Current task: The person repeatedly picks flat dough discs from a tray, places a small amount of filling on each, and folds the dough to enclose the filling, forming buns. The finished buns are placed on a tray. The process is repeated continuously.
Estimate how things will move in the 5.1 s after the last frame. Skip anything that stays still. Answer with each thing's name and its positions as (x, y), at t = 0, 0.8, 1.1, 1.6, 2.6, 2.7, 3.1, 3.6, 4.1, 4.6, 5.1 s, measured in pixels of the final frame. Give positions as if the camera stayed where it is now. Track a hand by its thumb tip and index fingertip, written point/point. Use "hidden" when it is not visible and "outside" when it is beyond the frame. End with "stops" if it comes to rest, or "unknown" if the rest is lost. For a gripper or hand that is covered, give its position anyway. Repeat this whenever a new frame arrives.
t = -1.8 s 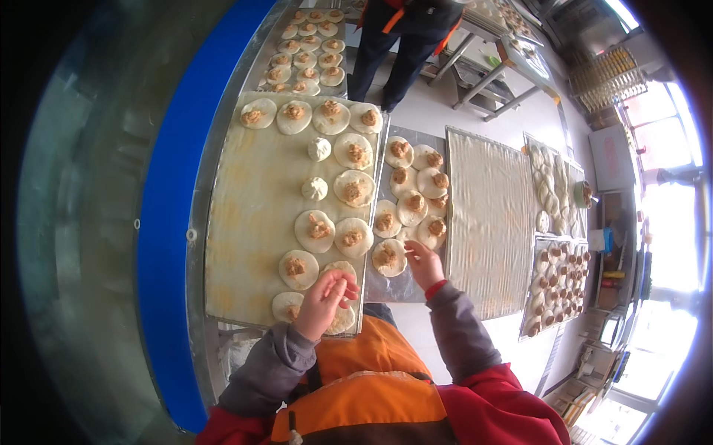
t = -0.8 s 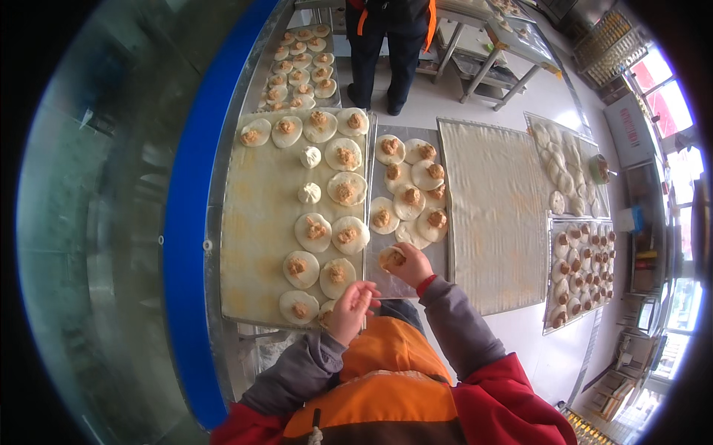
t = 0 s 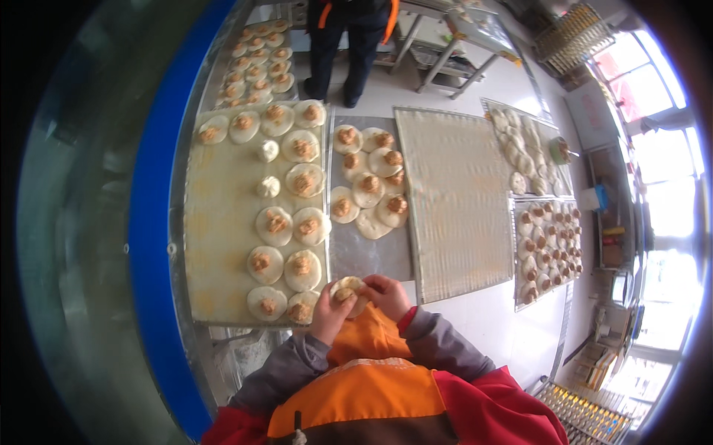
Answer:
dough disc with filling, pleated bun: (348, 295) (354, 316) (350, 310) (350, 313) (352, 305) (354, 307) (349, 302) (347, 303) (339, 312) (326, 317) (335, 325)
left hand: (355, 297)/(342, 282) (355, 306)/(358, 293) (352, 305)/(352, 290) (347, 309)/(351, 295) (354, 298)/(360, 288) (355, 295)/(365, 289) (327, 282)/(349, 283) (333, 286)/(349, 283) (329, 289)/(352, 296) (313, 293)/(336, 300) (327, 288)/(350, 313)
right hand: (362, 288)/(361, 285) (361, 307)/(357, 299) (360, 305)/(357, 294) (355, 306)/(350, 296) (358, 299)/(358, 298) (358, 301)/(357, 298) (360, 296)/(355, 289) (355, 301)/(353, 294) (352, 306)/(345, 302) (339, 308)/(338, 303) (347, 322)/(339, 318)

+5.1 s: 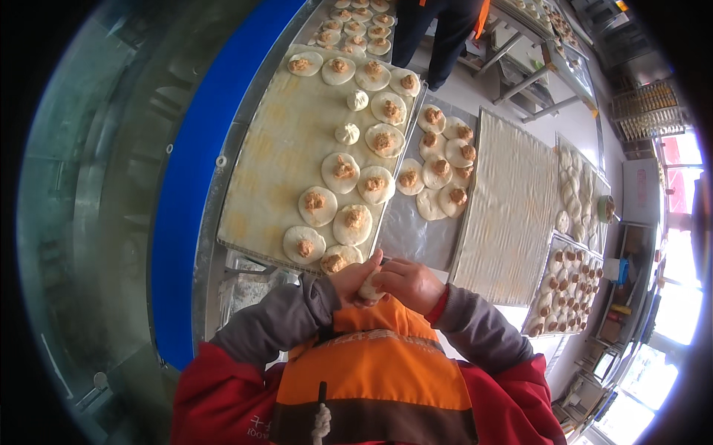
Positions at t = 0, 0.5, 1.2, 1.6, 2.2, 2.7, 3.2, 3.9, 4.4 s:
dough disc with filling, pleated bun: (371, 287) (367, 264) (336, 154) (334, 101) (324, 95) stops
plain flat dough disc: hidden hidden hidden outside outside outside (260, 31) (524, 210) hidden
left hand: (373, 249)/(386, 281) (358, 238)/(376, 251) (265, 195)/(293, 191) (241, 205)/(258, 205) (233, 151)/(243, 152) (254, 44)/(254, 46) (253, 55)/(245, 51) (383, 173)/(390, 159) (222, 140)/(228, 137)
right hand: (384, 287)/(379, 281) (374, 271)/(371, 265) (324, 168)/(325, 139) (336, 116)/(339, 92) (399, 153)/(398, 137) (432, 251)/(430, 245) (413, 274)/(415, 267) (530, 218)/(524, 214) (507, 204)/(507, 199)

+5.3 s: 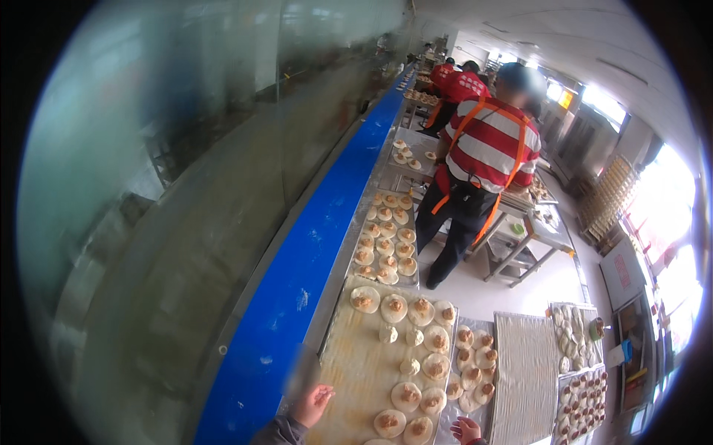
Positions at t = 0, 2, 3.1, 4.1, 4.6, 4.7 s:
dough disc with filling, pleated bun: (470, 378) (465, 377) (465, 429) outside stops
left hand: (330, 394)/(330, 388) outside outside/(437, 420) outside/(423, 444) outside/(425, 444) outside
right hand: (462, 413)/(457, 410) (455, 372)/(459, 365) (465, 428)/(450, 419) outside outside outside

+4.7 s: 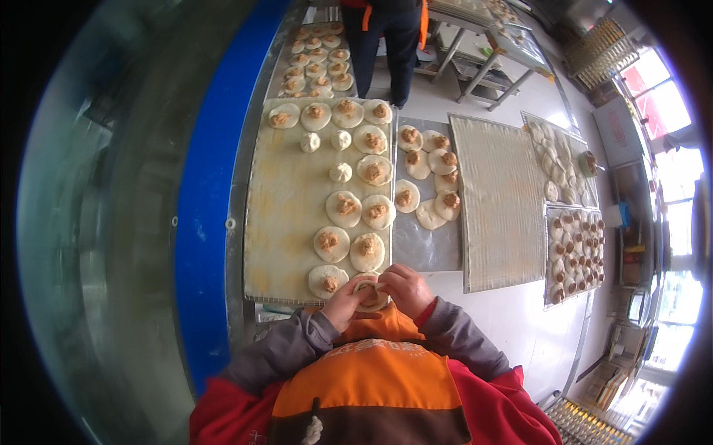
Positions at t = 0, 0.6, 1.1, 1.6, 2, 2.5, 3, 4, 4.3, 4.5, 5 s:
dough disc with filling, pleated bun: (371, 294) (367, 295) (367, 287) (367, 287) (362, 285) (364, 290) (363, 287) (353, 296) (365, 295) (375, 293) (366, 299)
left hand: (373, 290)/(376, 277) (368, 292)/(373, 276) (366, 285)/(373, 273) (367, 285)/(374, 276) (351, 270)/(365, 266) (354, 265)/(367, 272) (352, 264)/(369, 267) (348, 263)/(365, 289) (360, 267)/(374, 286) (359, 270)/(376, 279) (367, 286)/(374, 283)
right hand: (383, 286)/(381, 280) (377, 293)/(375, 285) (381, 287)/(375, 279) (373, 289)/(370, 279) (373, 280)/(365, 276) (371, 288)/(366, 279) (374, 285)/(370, 280) (364, 296)/(362, 289) (376, 299)/(368, 292) (382, 297)/(377, 291) (372, 315)/(360, 280)

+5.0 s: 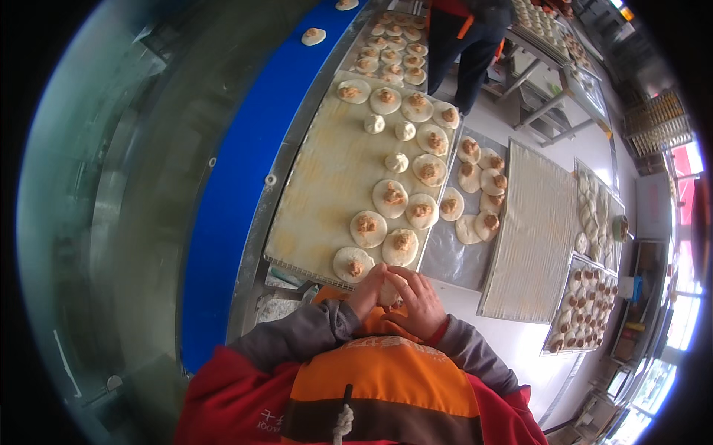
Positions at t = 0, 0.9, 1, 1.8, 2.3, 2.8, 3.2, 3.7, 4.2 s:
dough disc with filling, pleated bun: (389, 293) (380, 167) (379, 166) (372, 158) (368, 154) stops
dough disc with filling: (313, 37) (313, 37) (313, 37) (220, 182) (234, 186) (340, 141) stops
dough disc with filling: (346, 4) (346, 4) (346, 4) (262, 109) (288, 120) (339, 111) (346, 110) stops
dough disc with filling: hidden (316, 15) (316, 15) (316, 15) (316, 15) (316, 15) (233, 193) (215, 248) (204, 300)
dough disc with filling: hidden outside outside outside outside outside (257, 141) (225, 187) (208, 244)
left hand: (392, 280)/(399, 279) (237, 193)/(245, 192) (240, 184)/(245, 183) (244, 198)/(235, 190) (249, 207)/(251, 194) (345, 151)/(338, 129) (240, 198)/(237, 190) (226, 264)/(215, 254) (213, 307)/(205, 300)
right hand: (390, 310)/(390, 272) (377, 174)/(383, 151) (376, 170)/(379, 149) (279, 116)/(294, 104) (302, 139)/(312, 124) (351, 116)/(352, 102) (259, 143)/(260, 123) (240, 215)/(242, 190) (223, 270)/(212, 251)

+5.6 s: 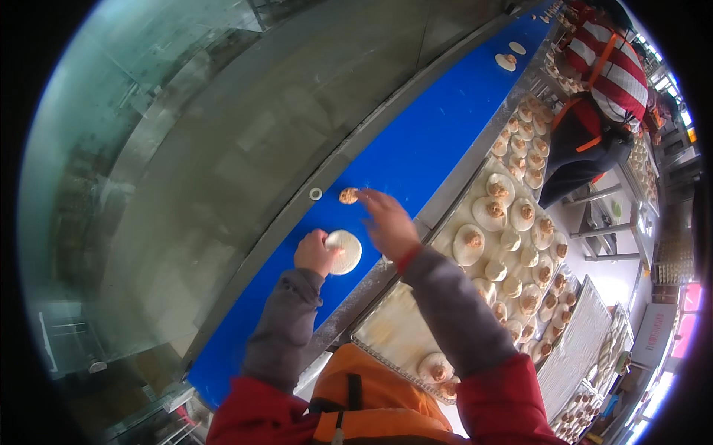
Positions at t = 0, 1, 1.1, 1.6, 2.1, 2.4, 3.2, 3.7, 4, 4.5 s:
flat dough disc: (342, 251) (413, 317) (426, 323) (448, 324) (439, 320) stops
lump of orange-brown filling: (349, 196) (406, 317) (419, 325) (444, 330) (447, 322) stops
dough disc with filling: (506, 62) (506, 62) (506, 62) (506, 62) (506, 62) (389, 212) (303, 290) (341, 346) (401, 348) (437, 350)
dough disc with filling: (517, 48) (517, 48) (517, 48) (517, 48) (517, 48) (517, 48) (346, 238) (362, 309) (419, 301) (444, 302)
left hand: (338, 251)/(325, 238) (401, 319)/(401, 303) (414, 325)/(415, 308) (440, 329)/(453, 311) (421, 246)/(423, 224) (389, 211)/(395, 202) (300, 308)/(295, 290) (318, 340)/(324, 329) (388, 343)/(392, 328) (416, 353)/(425, 338)
right hand: (373, 223)/(363, 203) (444, 335)/(445, 324) (462, 339)/(462, 331) (477, 341)/(478, 332) (478, 300)/(475, 292) (451, 181)/(451, 164) (355, 240)/(362, 222) (359, 314)/(353, 289) (413, 295)/(407, 273) (441, 305)/(440, 287)

